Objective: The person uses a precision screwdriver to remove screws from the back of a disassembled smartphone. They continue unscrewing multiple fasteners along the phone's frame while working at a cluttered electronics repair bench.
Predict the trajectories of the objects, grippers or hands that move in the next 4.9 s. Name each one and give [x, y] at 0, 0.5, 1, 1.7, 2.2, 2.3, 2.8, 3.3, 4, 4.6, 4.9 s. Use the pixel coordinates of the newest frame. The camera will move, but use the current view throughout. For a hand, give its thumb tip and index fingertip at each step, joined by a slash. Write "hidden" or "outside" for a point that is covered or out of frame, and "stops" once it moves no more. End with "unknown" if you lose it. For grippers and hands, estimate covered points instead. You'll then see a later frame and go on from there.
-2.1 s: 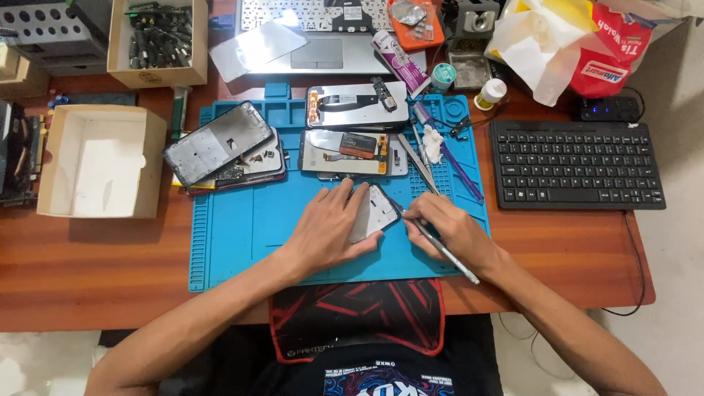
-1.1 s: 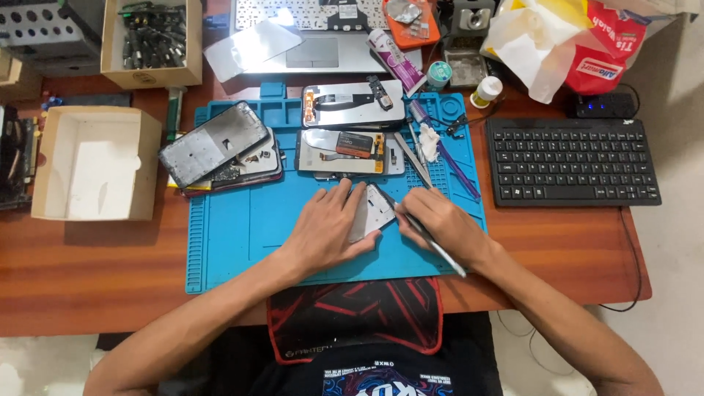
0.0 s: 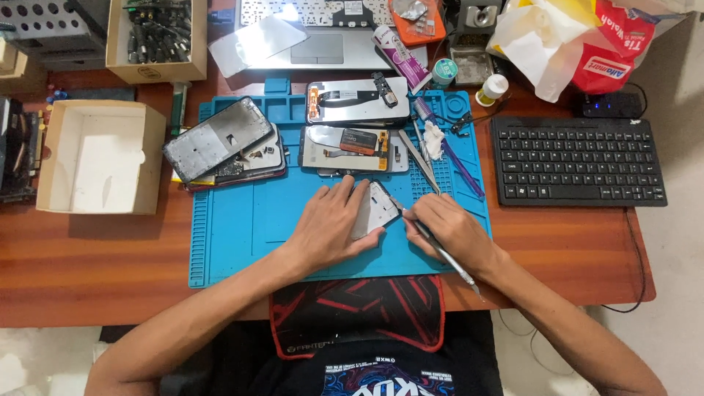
silver precision hand tool: [439, 247] [437, 250] [438, 250] [431, 241] [432, 239] [438, 243] [441, 249] [434, 243] [426, 237] stops
right hand: [407, 217]/[411, 222] [406, 221]/[413, 227] [404, 222]/[411, 227] [400, 214]/[405, 217] [400, 213]/[406, 217] [403, 219]/[412, 222] [412, 224]/[415, 228] [403, 217]/[412, 226] [396, 211]/[403, 217] stops

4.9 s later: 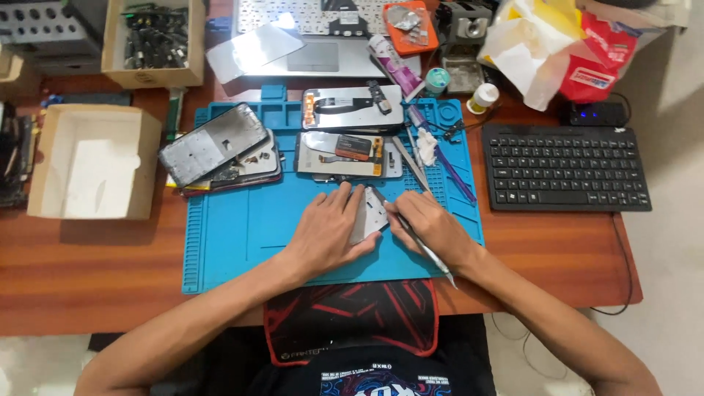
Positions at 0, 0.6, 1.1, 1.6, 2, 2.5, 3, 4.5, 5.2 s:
silver precision hand tool: [419, 241] [425, 236] [424, 235] [423, 236] [426, 238] [429, 244] [422, 236] [434, 234] [429, 242]

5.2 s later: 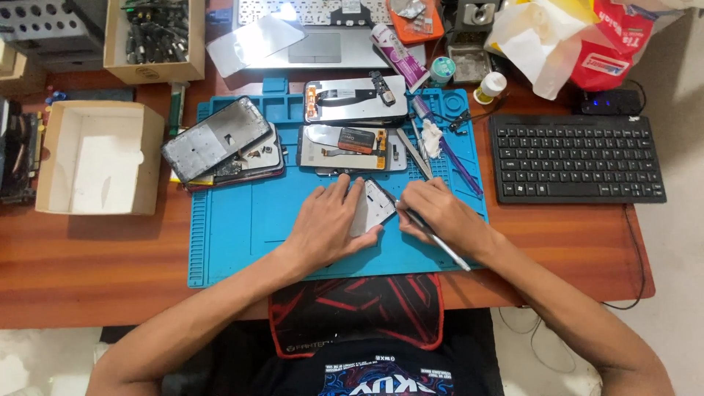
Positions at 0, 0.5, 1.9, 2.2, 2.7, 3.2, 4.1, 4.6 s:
silver precision hand tool: [433, 235] [435, 237] [426, 223] [427, 226] [425, 222] [431, 236] [429, 226] [425, 227]
right hand: [398, 212]/[408, 217] [397, 215]/[410, 219] [392, 199]/[400, 207] [390, 201]/[400, 209] [387, 200]/[396, 206] [393, 209]/[399, 213] [388, 202]/[400, 210] [387, 202]/[397, 208]

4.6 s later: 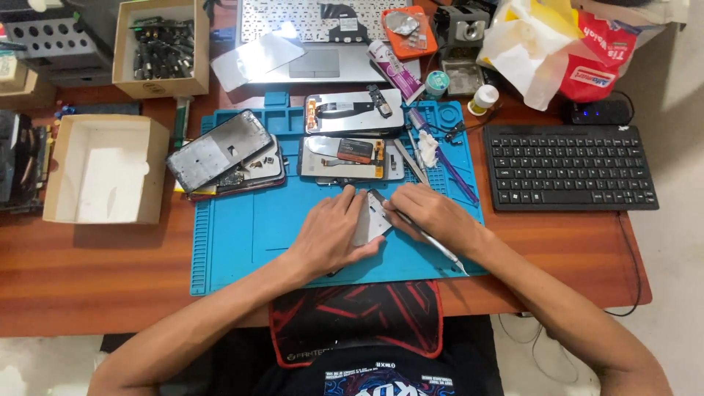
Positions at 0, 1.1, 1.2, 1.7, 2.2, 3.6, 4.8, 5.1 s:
silver precision hand tool: [424, 234] [432, 216] [433, 218] [417, 232] [421, 225] [430, 224] [443, 235] [440, 247]
smartphone frame with silver plate: [368, 220] [380, 237] [381, 237] [383, 238] [383, 235] [374, 225] [357, 219] [356, 220]
left hand: [381, 239]/[363, 195] [386, 257]/[388, 207] [387, 259]/[389, 207] [387, 260]/[387, 208] [391, 259]/[383, 205] [382, 248]/[376, 194] [376, 232]/[350, 192] [376, 232]/[349, 193]
right hand: [386, 211]/[396, 216] [393, 204]/[414, 207] [395, 204]/[416, 210] [398, 208]/[406, 217] [400, 203]/[411, 213] [399, 207]/[416, 212] [403, 210]/[399, 207] [399, 228]/[402, 223]

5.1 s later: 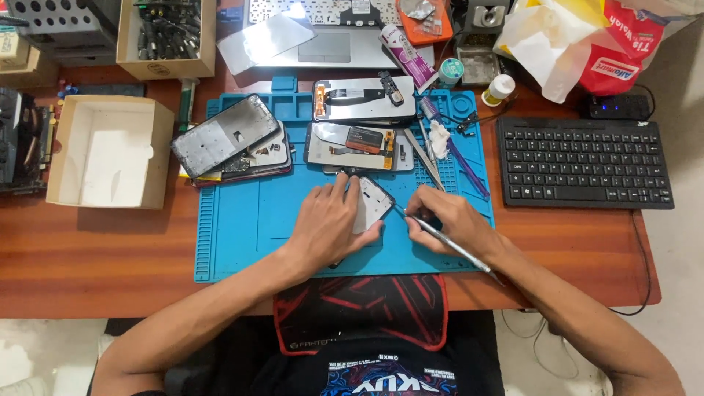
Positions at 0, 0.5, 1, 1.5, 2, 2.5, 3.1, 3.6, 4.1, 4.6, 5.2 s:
silver precision hand tool: [449, 241] [441, 243] [436, 238] [435, 237] [440, 241] [440, 237] [435, 238] [442, 241] [437, 234] [441, 239] [436, 223]
right hand: [407, 219]/[410, 215] [405, 221]/[412, 222] [398, 215]/[405, 217] [398, 211]/[405, 217] [402, 215]/[406, 218] [404, 214]/[411, 217] [397, 215]/[408, 218] [404, 222]/[415, 222] [400, 212]/[408, 216] [401, 216]/[411, 220] [401, 205]/[405, 202]

